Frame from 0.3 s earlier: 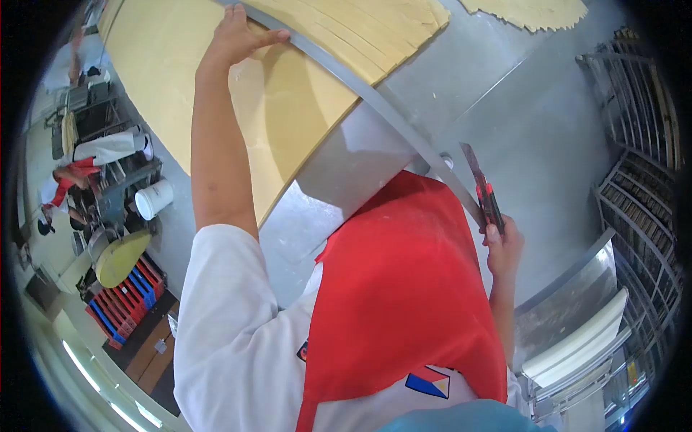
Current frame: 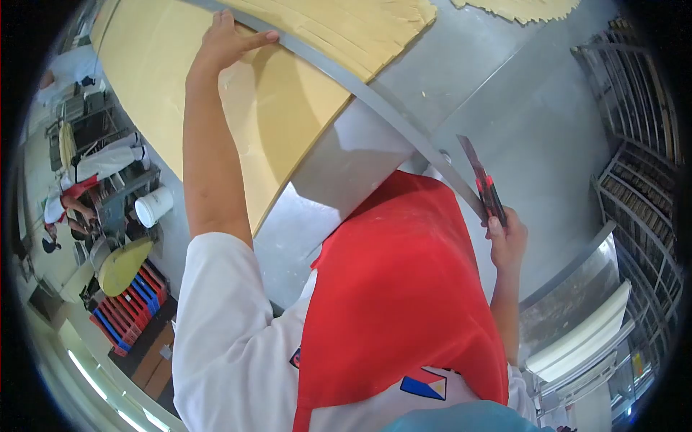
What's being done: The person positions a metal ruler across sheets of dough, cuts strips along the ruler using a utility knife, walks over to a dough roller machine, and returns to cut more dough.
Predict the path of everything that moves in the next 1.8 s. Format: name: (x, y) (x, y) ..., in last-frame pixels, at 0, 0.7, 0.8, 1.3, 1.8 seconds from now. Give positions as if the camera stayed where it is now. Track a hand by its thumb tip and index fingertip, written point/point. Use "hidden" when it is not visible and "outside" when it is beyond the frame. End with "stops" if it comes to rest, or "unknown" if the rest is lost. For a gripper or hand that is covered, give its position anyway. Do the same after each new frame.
long metal ruler: (360, 90) (359, 88) (358, 89) (331, 66) (249, 27)
red and black utility knife: (486, 188) (485, 185) (490, 186) (438, 51) outside
left hand: (273, 38)/(232, 17) (278, 43)/(236, 13) (280, 47)/(250, 10) (281, 47)/(221, 13) (265, 44)/(212, 16)
right hand: (492, 215)/(491, 210) (493, 212)/(490, 206) (497, 213)/(494, 207) (464, 97)/(465, 52) outside

